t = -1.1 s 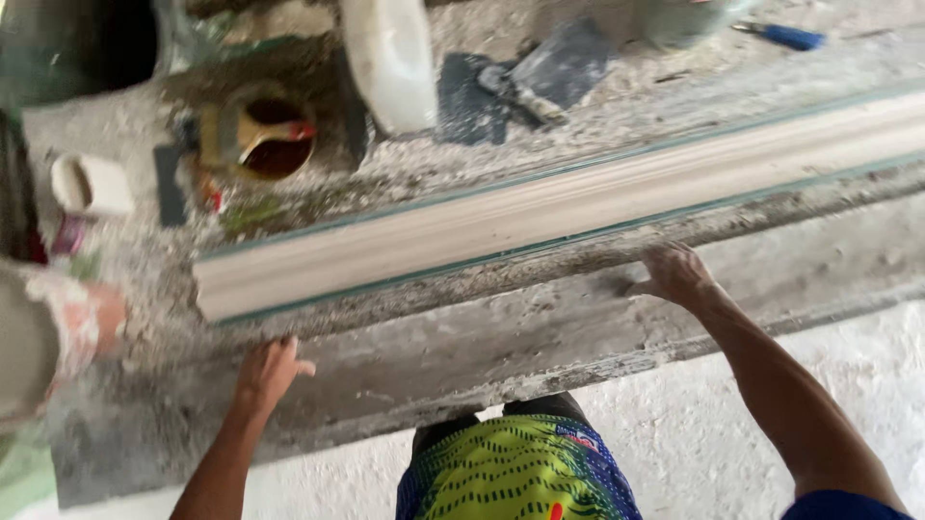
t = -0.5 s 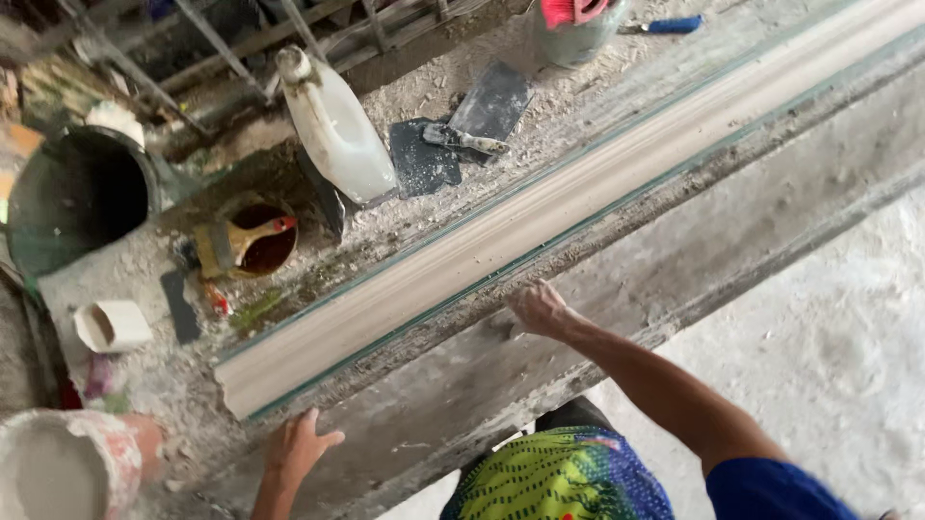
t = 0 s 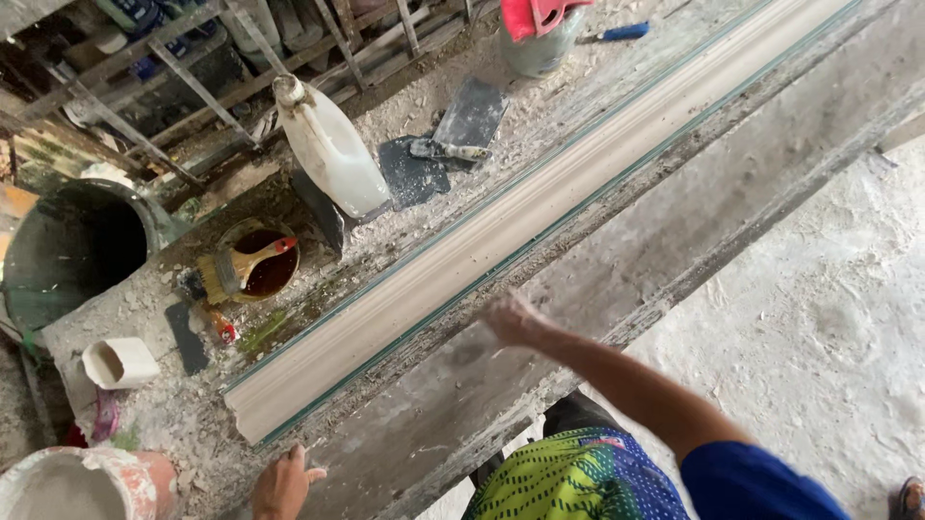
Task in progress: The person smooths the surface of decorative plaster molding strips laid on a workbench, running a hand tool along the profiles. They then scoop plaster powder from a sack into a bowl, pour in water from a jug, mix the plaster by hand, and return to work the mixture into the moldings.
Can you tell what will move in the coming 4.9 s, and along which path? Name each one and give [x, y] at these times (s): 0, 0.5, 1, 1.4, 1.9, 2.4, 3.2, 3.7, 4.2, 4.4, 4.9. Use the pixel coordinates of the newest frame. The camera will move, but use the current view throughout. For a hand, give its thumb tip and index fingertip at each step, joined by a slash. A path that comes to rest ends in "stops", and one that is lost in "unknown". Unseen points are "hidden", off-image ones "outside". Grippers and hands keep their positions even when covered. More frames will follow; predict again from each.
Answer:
left hand: [327, 469]/[295, 451] [352, 448]/[322, 423] [446, 383]/[418, 360] [428, 397]/[393, 375] [496, 332]/[472, 304] [559, 292]/[523, 276] [549, 313]/[512, 301] [559, 288]/[535, 277] [609, 241]/[587, 228] [641, 229]/[616, 217] [620, 257]/[592, 249]
right hand: [483, 329]/[482, 305] [468, 337]/[463, 312] [467, 357]/[463, 339] [605, 258]/[604, 219] [621, 246]/[618, 202] [608, 223]/[599, 208] [711, 178]/[711, 156] [712, 161]/[694, 135] [714, 160]/[696, 136] [713, 155]/[711, 140] [769, 140]/[760, 107]

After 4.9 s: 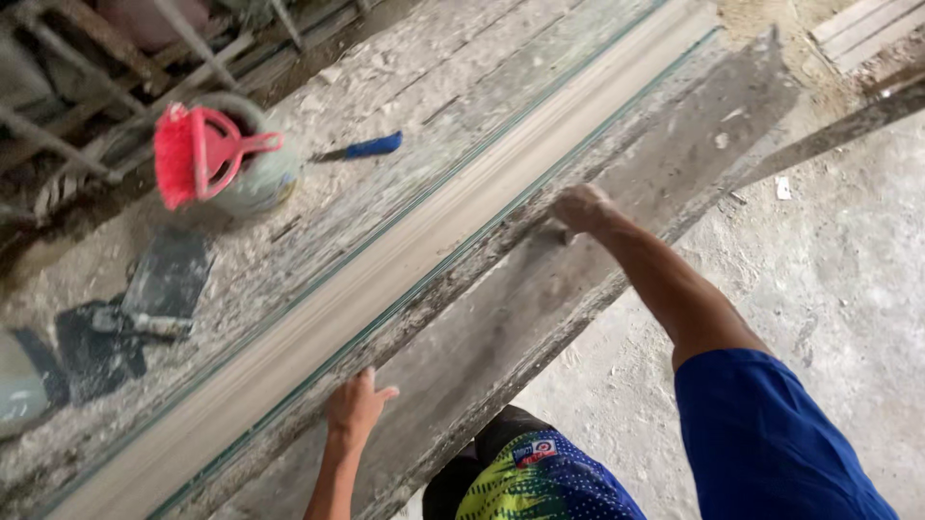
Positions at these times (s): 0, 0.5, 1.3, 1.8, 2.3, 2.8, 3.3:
left hand: [396, 390]/[371, 379] [450, 331]/[420, 305] [486, 309]/[453, 300] [538, 269]/[505, 263] [530, 264]/[497, 258] [530, 256]/[506, 259] [525, 261]/[497, 258]
right hand: [557, 237]/[544, 204] [539, 230]/[531, 199] [654, 161]/[625, 150] [658, 157]/[659, 125] [675, 118]/[686, 96] [679, 83]/[685, 77] [650, 145]/[641, 129]

